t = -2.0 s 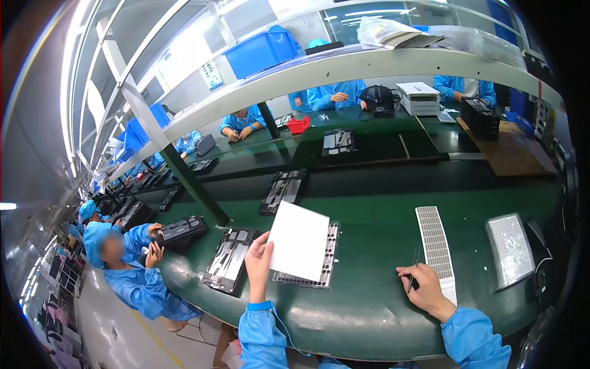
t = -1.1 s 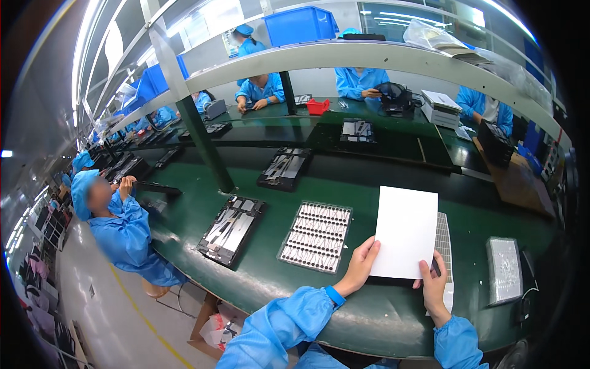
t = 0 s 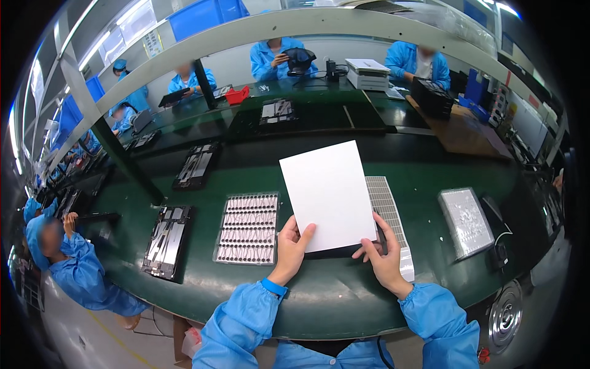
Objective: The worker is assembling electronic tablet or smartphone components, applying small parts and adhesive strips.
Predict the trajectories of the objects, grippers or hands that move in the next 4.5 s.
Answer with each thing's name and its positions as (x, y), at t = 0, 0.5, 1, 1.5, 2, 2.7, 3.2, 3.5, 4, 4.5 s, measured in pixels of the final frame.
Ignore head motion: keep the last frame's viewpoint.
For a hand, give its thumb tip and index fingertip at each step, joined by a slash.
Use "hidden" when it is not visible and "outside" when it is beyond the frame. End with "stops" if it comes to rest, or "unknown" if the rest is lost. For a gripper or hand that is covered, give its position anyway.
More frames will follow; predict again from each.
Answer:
white cardboard sheet: (329, 196) (327, 221) (520, 172) (470, 206) (464, 217) stops
black tweezers: (383, 242) (400, 228) (541, 218) (500, 228) (493, 229) (394, 225) (407, 217) hidden hidden hidden
open tablet chassis: (277, 112) (277, 112) (277, 112) (277, 112) (277, 112) (277, 112) (277, 112) (277, 112) (275, 112) (284, 139)
long sheet of adhesive strips: (391, 224) (391, 224) (391, 224) (391, 224) (391, 224) (391, 224) (392, 227) (378, 251) hidden hidden
left hand: (314, 225)/(311, 212) (308, 231)/(313, 223) (325, 236)/(331, 233) (325, 237)/(332, 235) (330, 241)/(338, 237) (280, 229)/(280, 216) (319, 232)/(325, 218) (336, 257)/(339, 248) (352, 264)/(350, 263) (351, 254)/(351, 252)
right hand: (365, 240)/(372, 214) (383, 235)/(384, 227) (539, 203)/(542, 196) (492, 219)/(495, 213) (488, 225)/(494, 213) (385, 226)/(382, 213) (393, 217)/(389, 202) (309, 167)/(299, 158) (298, 121)/(284, 115) (305, 108)/(296, 100)

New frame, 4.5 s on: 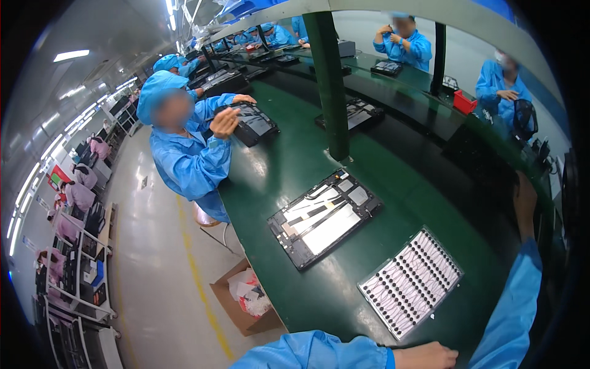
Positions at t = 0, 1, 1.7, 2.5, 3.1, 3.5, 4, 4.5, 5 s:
black tweezers: hidden outside outside outside outside outside (476, 337) (469, 333) (503, 363)
open tablet chassis: (494, 206) (430, 364) (436, 366) (436, 366) (436, 366) (436, 366) outside stops
left hand: outside outside/(431, 331) outside outside outside (467, 344)/(485, 328) (438, 330)/(447, 325) (432, 329)/(441, 335) (427, 344)/(436, 346)
right hand: (520, 187)/(520, 172) outside outside outside outside outside (476, 334)/(469, 333) (464, 330)/(461, 333) (504, 358)/(502, 353)

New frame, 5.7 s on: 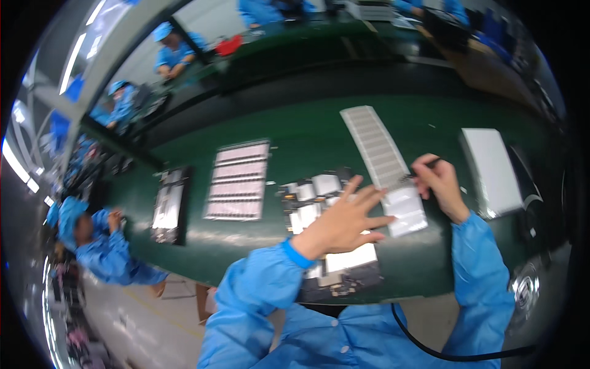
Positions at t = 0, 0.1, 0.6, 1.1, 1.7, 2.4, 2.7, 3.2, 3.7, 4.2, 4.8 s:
black tweezers: (420, 170) (417, 176) (411, 180) (422, 165) (365, 157) (372, 147) (269, 168) (243, 171) (259, 162) (260, 157) (257, 151)
left hand: (383, 238)/(397, 218) (382, 236)/(396, 218) (382, 230)/(397, 219) (345, 193)/(358, 183) (323, 191)/(329, 183) (331, 195)/(337, 182) (218, 175)/(215, 165) (223, 174)/(226, 169) (244, 175)/(242, 169) (246, 176)/(242, 171) (236, 176)/(233, 173)
right hand: (421, 167)/(418, 168) (413, 175)/(413, 175) (405, 181)/(406, 180) (415, 160)/(411, 164) (355, 153)/(359, 163) (357, 147)/(355, 146) (276, 178)/(266, 176) (255, 182)/(248, 183) (250, 169)/(252, 163) (250, 166)/(253, 158) (246, 160)/(250, 149)

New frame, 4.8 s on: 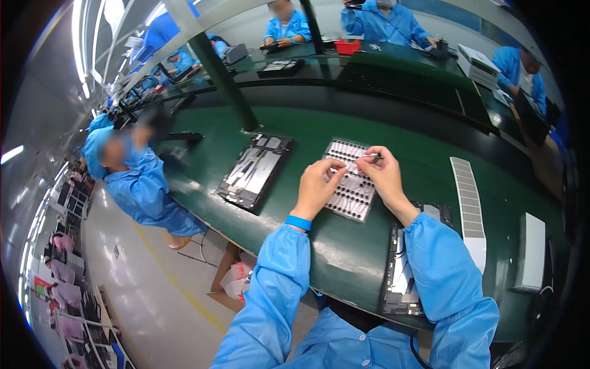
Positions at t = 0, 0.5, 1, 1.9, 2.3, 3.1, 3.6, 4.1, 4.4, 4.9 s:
black tweezers: (373, 158) (374, 163) (381, 161) (448, 173) (467, 191) (461, 208) (461, 209) (459, 208) (458, 208) (458, 259)
small black wired component: hidden hidden hidden (429, 172) (446, 197) (439, 227) (440, 229) (439, 227) (438, 226) hidden
left hand: (345, 171)/(343, 168) (357, 180)/(352, 176) (352, 184)/(350, 181) (429, 176)/(426, 169) (441, 198)/(441, 192) (437, 227)/(433, 224) (439, 230)/(434, 229) (437, 229)/(432, 226) (436, 227)/(434, 222) (434, 218)/(434, 202)
right hand: (361, 161)/(367, 153) (359, 167)/(363, 159) (366, 162)/(372, 156) (439, 171)/(441, 164) (452, 192)/(457, 192) (442, 223)/(449, 207) (444, 223)/(449, 207) (442, 221)/(447, 209) (443, 222)/(447, 210) (448, 261)/(458, 256)

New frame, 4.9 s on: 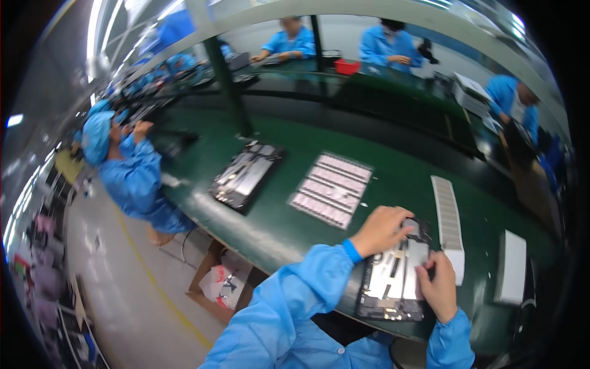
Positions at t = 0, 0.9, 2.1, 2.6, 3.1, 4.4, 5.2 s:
black tweezers: (431, 268) hidden (453, 246) (455, 247) (437, 254) (439, 237) (440, 232)
open tablet chassis: (396, 269) (415, 144) (386, 133) stops
long sheet of adhesive strips: (449, 228) (449, 228) (433, 237) (432, 232) stops
left hand: (408, 228)/(408, 214) (416, 212)/(416, 202) (419, 276)/(434, 239) (417, 269)/(431, 239) (420, 257)/(421, 251) (416, 222)/(418, 226) (422, 227)/(421, 228)
right hand: (421, 269)/(431, 265) (441, 143)/(445, 141) (446, 245)/(447, 228) (470, 239)/(463, 228) (439, 254)/(433, 249) (447, 247)/(449, 239) (462, 241)/(459, 238)

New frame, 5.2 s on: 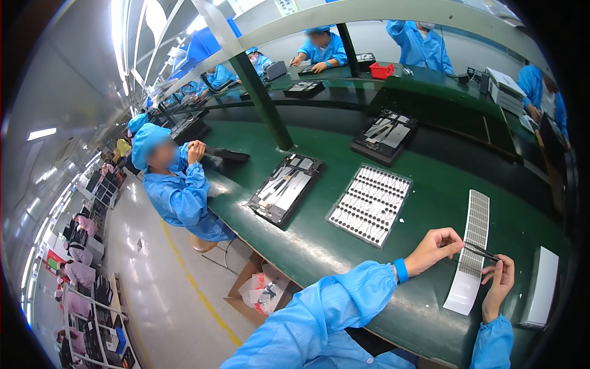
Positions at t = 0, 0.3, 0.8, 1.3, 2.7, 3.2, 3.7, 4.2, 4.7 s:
black tweezers: (479, 251) (481, 257) (481, 250) (478, 251) (481, 264) (482, 257) (477, 256) stops
left hand: (462, 245)/(460, 247) (464, 256)/(461, 258) (465, 244)/(468, 245) (462, 242)/(468, 246) (465, 254)/(470, 256) (464, 248)/(468, 252) (464, 246)/(469, 247) (464, 245)/(469, 247) (459, 247)/(463, 250)
right hand: (500, 261)/(498, 257) (501, 258)/(498, 253) (497, 259)/(497, 245) (498, 257)/(493, 249) (500, 263)/(486, 275) (498, 261)/(496, 254) (497, 261)/(489, 263) (496, 258)/(493, 256) (496, 256)/(489, 253)

